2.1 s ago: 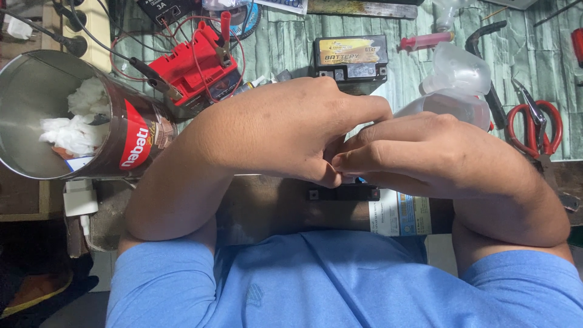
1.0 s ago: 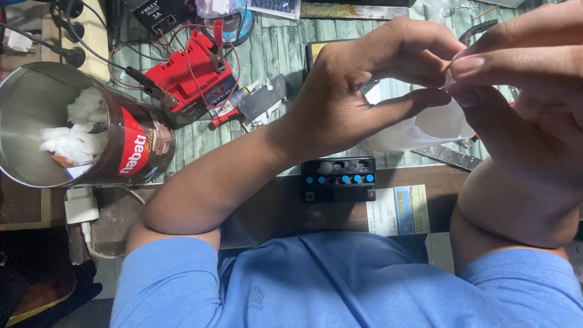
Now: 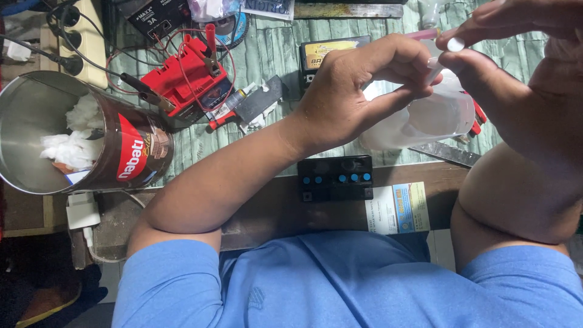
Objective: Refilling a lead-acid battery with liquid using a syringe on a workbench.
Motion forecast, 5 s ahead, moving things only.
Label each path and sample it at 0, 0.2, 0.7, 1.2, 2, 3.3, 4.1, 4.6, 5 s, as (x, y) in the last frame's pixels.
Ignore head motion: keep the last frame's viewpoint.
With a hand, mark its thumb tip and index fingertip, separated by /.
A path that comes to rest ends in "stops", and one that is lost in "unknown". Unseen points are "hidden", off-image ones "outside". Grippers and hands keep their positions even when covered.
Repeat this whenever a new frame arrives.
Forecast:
clear syringe with white plunger: (438, 67) (441, 66) (447, 65) (455, 71) (468, 82) (553, 121) (421, 182) (400, 183) (392, 176)
left hand: (426, 96)/(431, 68) (424, 95)/(428, 72) (427, 98)/(428, 78) (428, 103)/(430, 80) (434, 100)/(438, 83) (326, 119)/(344, 95) (307, 160)/(342, 146) (305, 166)/(343, 151) (306, 166)/(343, 153)
right hand: (443, 44)/(480, 27) (455, 40)/(494, 17) (469, 37)/(517, 7) (500, 35)/(504, 22) (531, 68)/(535, 27) (526, 145)/(497, 176) (492, 163)/(427, 186) (453, 175)/(410, 184) (435, 161)/(405, 178)

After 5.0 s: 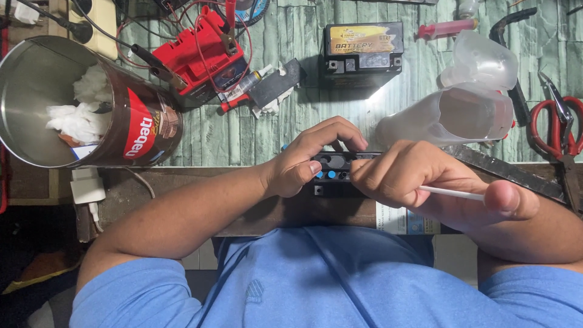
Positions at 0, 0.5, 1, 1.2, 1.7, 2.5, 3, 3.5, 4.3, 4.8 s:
clear syringe with white plunger: (424, 189) (416, 182) (396, 175) (391, 173) (379, 167) (397, 170) (485, 136) (552, 111) (505, 78) (494, 84)
left hand: (322, 164)/(361, 151) (323, 164)/(362, 151) (322, 162)/(360, 153) (320, 161)/(361, 154) (316, 161)/(363, 153) (321, 159)/(361, 151) (321, 129)/(332, 131) (384, 132)/(396, 140) (476, 100)/(490, 83) (477, 101)/(487, 92)
right hand: (493, 186)/(431, 187) (458, 178)/(426, 186) (431, 168)/(389, 185) (416, 161)/(382, 175) (387, 162)/(376, 167) (404, 159)/(389, 169) outside outside (527, 56)/(534, 36) (499, 61)/(530, 58)

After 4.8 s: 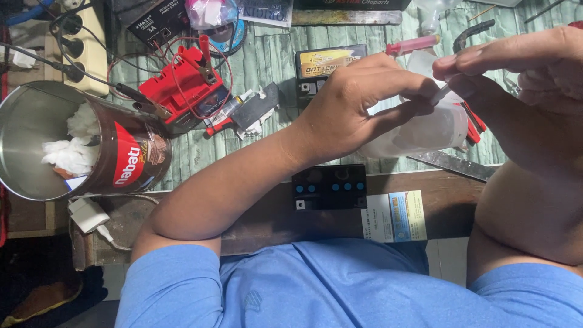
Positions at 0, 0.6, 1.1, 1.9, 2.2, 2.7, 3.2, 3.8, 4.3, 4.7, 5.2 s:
clear syringe with white plunger: (442, 93) (448, 90) (455, 88) (462, 85) (457, 71) (505, 78) (490, 196) (393, 188) (382, 185) stops
left hand: (426, 109)/(434, 101) (426, 111)/(435, 104) (428, 116)/(437, 98) (427, 112)/(438, 89) (423, 106)/(426, 89) (411, 81)/(424, 67) (350, 144)/(323, 117) (325, 172)/(310, 123) stops
right hand: (446, 72)/(470, 68) (470, 60)/(482, 66) (491, 61)/(509, 53) (506, 57)/(525, 35) (458, 81)/(505, 28) (507, 80)/(508, 63) (530, 224)/(498, 189) (399, 188)/(459, 196) (386, 185)/(442, 192) (384, 185)/(441, 196) (387, 188)/(437, 195)

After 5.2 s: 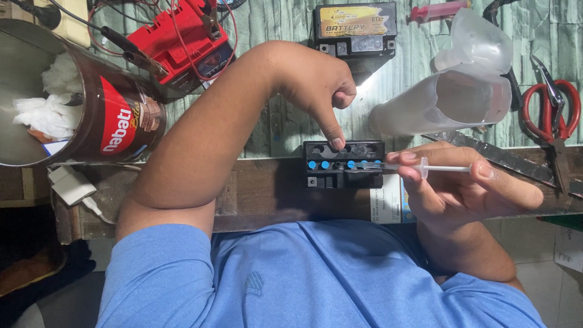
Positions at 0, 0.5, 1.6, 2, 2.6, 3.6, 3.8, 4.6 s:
clear syringe with white plunger: (407, 167) (407, 168) (409, 168) (442, 175) (463, 181) (461, 177) stops
left hand: (341, 151)/(327, 98) (341, 151)/(327, 98) (341, 151)/(328, 98) (333, 129)/(312, 92) (264, 92)/(278, 101) (267, 146)/(261, 148) (272, 143)/(272, 141) (330, 163)/(330, 160)
right hand: (414, 169)/(479, 179) (410, 165)/(478, 177) (412, 165)/(479, 177) (445, 171)/(519, 190) (462, 170)/(565, 208) (459, 172)/(564, 204) (457, 172)/(558, 203) (454, 177)/(559, 202)

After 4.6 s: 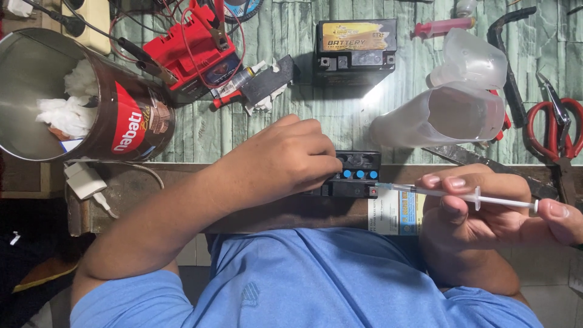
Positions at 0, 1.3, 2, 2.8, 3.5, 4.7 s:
clear syringe with white plunger: (455, 195) (459, 192) (502, 202) (511, 203) (496, 180) (535, 49)
left hand: (330, 171)/(330, 168) (335, 185)/(331, 178) (337, 156)/(329, 177) (342, 162)/(341, 164) (243, 121)/(246, 127) (453, 82)/(439, 73)
right hand: (453, 190)/(553, 220) (459, 190)/(553, 211) (536, 241)/(533, 209) (547, 234)/(485, 191) (511, 186)/(481, 156) (553, 21)/outside

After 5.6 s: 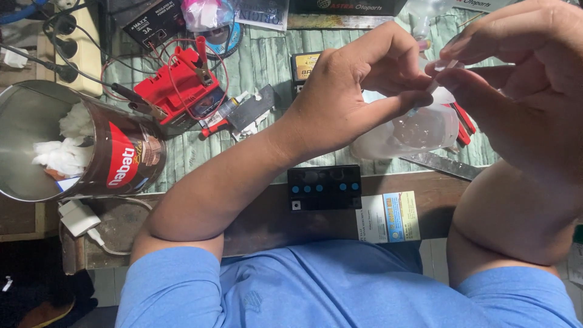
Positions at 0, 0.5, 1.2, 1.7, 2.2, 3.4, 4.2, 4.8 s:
clear syringe with white plunger: (435, 82) (439, 83) (445, 80) (449, 81) (453, 78) (489, 168) (406, 184) (400, 182)
left hand: (434, 99)/(412, 79) (435, 102)/(404, 86) (435, 104)/(395, 91) (433, 109)/(389, 94) (432, 108)/(401, 86) (364, 146)/(343, 137) (351, 171)/(344, 161) (352, 170)/(347, 160)
right hand: (441, 72)/(471, 51) (449, 60)/(478, 43) (465, 52)/(512, 22) (483, 38)/(491, 33) (500, 35)/(501, 24) (522, 169)/(503, 160) (409, 194)/(476, 198) (404, 188)/(463, 193)

